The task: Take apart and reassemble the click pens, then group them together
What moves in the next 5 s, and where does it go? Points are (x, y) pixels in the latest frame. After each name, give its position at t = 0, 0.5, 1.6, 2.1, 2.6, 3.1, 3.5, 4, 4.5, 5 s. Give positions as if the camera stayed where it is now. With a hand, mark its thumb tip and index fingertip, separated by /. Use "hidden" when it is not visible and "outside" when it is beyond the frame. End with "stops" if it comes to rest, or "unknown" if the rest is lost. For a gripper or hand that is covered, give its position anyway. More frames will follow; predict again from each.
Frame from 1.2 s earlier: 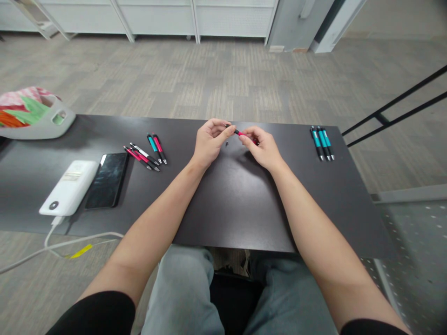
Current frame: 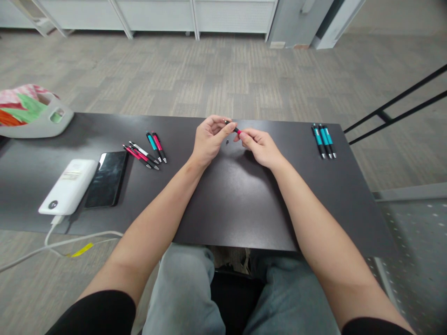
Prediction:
silver pen tip: (226, 142) (226, 142) (220, 115) (227, 121) hidden hidden hidden hidden hidden hidden
left hand: (239, 123)/(225, 124) (240, 123)/(226, 122) (223, 113)/(217, 114) (231, 119)/(225, 118) (235, 121)/(228, 121) (237, 122)/(229, 123) (238, 121)/(230, 124) (236, 119)/(229, 121) (233, 115)/(223, 126) (234, 115)/(225, 124)
right hand: (235, 131)/(237, 144) (237, 127)/(238, 144) (235, 131)/(238, 137) (235, 131)/(239, 136) (238, 129)/(238, 135) (238, 130)/(238, 139) (240, 128)/(237, 138) (234, 133)/(239, 138) (236, 129)/(233, 140) (234, 130)/(231, 141)

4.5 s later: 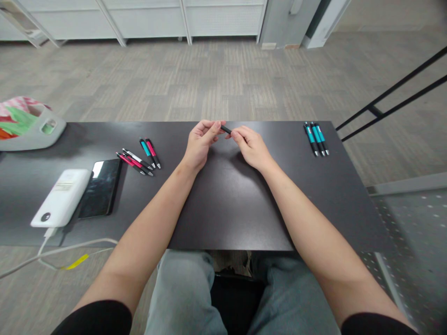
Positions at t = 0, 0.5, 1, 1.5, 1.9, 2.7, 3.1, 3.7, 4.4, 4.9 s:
pink and black click pen: (231, 133) (230, 133) (230, 134) (250, 124) (251, 131) (306, 127) (304, 130) (305, 139) stops
silver pen tip: hidden hidden hidden hidden (245, 154) hidden hidden (314, 154) stops
left hand: (224, 118)/(215, 129) (224, 118)/(217, 127) (225, 118)/(220, 125) (240, 137)/(231, 137) (232, 129)/(229, 140) (230, 140)/(231, 145) stops
right hand: (227, 131)/(226, 142) (225, 132)/(224, 143) (227, 130)/(225, 142) (249, 114)/(248, 110) (249, 115)/(250, 101) (300, 130)/(301, 128) (303, 132)/(306, 128) (320, 134)/(316, 134) (314, 134)/(312, 133) (313, 134)/(312, 133)

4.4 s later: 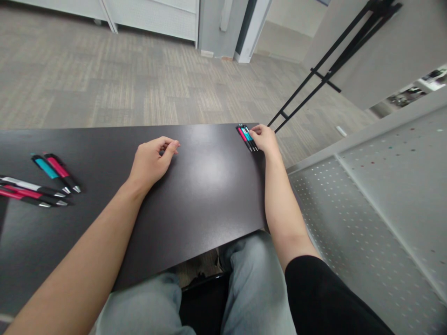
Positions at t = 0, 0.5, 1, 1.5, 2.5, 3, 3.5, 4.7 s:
white click pen barrel: (27, 185) (27, 185) (27, 185) (27, 185) (27, 185) (16, 182) (6, 182) (70, 88)
black pen grip: (48, 192) (48, 192) (48, 192) (48, 192) (48, 192) hidden hidden (96, 130)
silver pen tip: (61, 195) (61, 195) (61, 195) hidden hidden hidden hidden (93, 146)
right hand: (250, 133)/(249, 132) (249, 133)/(249, 133) (247, 126)/(246, 126) (87, 160)/(79, 156) (57, 158)/(52, 146) (34, 180)/(52, 181) (18, 188)/(41, 183) (76, 115)/(83, 64)

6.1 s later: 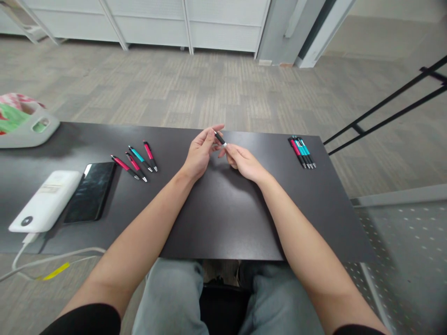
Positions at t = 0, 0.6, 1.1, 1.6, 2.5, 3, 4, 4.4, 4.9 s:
white click pen barrel: (226, 146) (227, 146) (226, 143) (232, 148) (237, 141) (226, 154) (226, 145) (226, 145) (229, 149)
black pen grip: (220, 139) (218, 138) (220, 139) (222, 141) (231, 131) (219, 142) stops
silver pen tip: (214, 132) (212, 134) (214, 135) (216, 136) (209, 148) stops
left hand: (216, 123)/(219, 130) (211, 124)/(214, 131) (216, 126)/(215, 134) (220, 127)/(218, 134) (214, 149)/(212, 138) (222, 127)/(226, 135) (227, 128)/(217, 137) stops
right hand: (223, 142)/(223, 158) (219, 144)/(221, 151) (222, 142)/(225, 148) (222, 146)/(228, 147) (231, 135)/(232, 141) (217, 137)/(219, 158) (221, 143)/(224, 151) (219, 144)/(221, 148) (216, 147)/(222, 146)

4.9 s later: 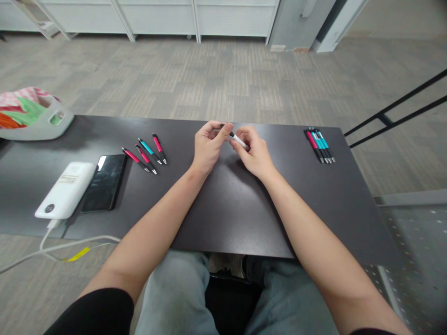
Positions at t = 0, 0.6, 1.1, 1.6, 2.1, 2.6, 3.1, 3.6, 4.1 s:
white click pen barrel: (240, 141) (241, 140) (249, 135) (251, 135) (250, 136) (250, 136) (248, 140) (250, 137) (253, 135)
black pen grip: (229, 132) (228, 130) (215, 115) (228, 141) stops
small pen spring: hidden hidden (239, 126) (242, 125) (240, 127) (239, 127) (234, 133) (220, 123) (231, 137)
left hand: (239, 118)/(225, 129) (234, 115)/(220, 127) (217, 109)/(208, 117) (228, 143)/(226, 144) (233, 154)/(228, 137) (224, 147)/(227, 135) (230, 137)/(230, 133) (221, 120)/(217, 126) (229, 143)/(233, 130)
right hand: (227, 139)/(232, 139) (229, 137)/(231, 139) (239, 129)/(240, 137) (242, 128)/(242, 135) (240, 128)/(241, 137) (240, 129)/(239, 138) (236, 136)/(235, 142) (241, 131)/(239, 138) (244, 126)/(242, 136)

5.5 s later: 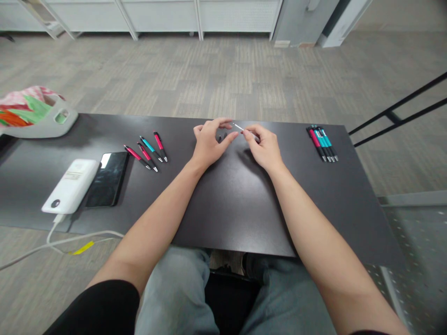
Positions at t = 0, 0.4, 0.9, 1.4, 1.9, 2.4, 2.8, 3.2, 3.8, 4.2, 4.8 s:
white click pen barrel: (251, 136) (260, 128) (264, 126) (258, 128) (257, 136) (256, 141) (255, 137) (256, 132) (250, 138) (245, 140) (245, 141)
thin white ink refill: (239, 128) (234, 118) (240, 141) (235, 138) stops
left hand: (234, 134)/(234, 124) (221, 115)/(221, 121) (240, 157)/(241, 154) (235, 149)/(241, 150) (226, 134)/(231, 134) (230, 136)/(233, 138) (232, 138)/(234, 140) (236, 146)/(239, 147) (242, 152)/(245, 148) (238, 144)/(240, 145) (220, 129)/(221, 130)
right hand: (240, 129)/(240, 136) (246, 127)/(249, 125) (252, 121)/(254, 123) (250, 123)/(246, 118) (251, 140)/(249, 135) (251, 145)/(247, 138) (250, 143)/(249, 124) (250, 135)/(254, 119) (250, 142)/(248, 138) (244, 145)/(243, 141) (248, 143)/(245, 142)

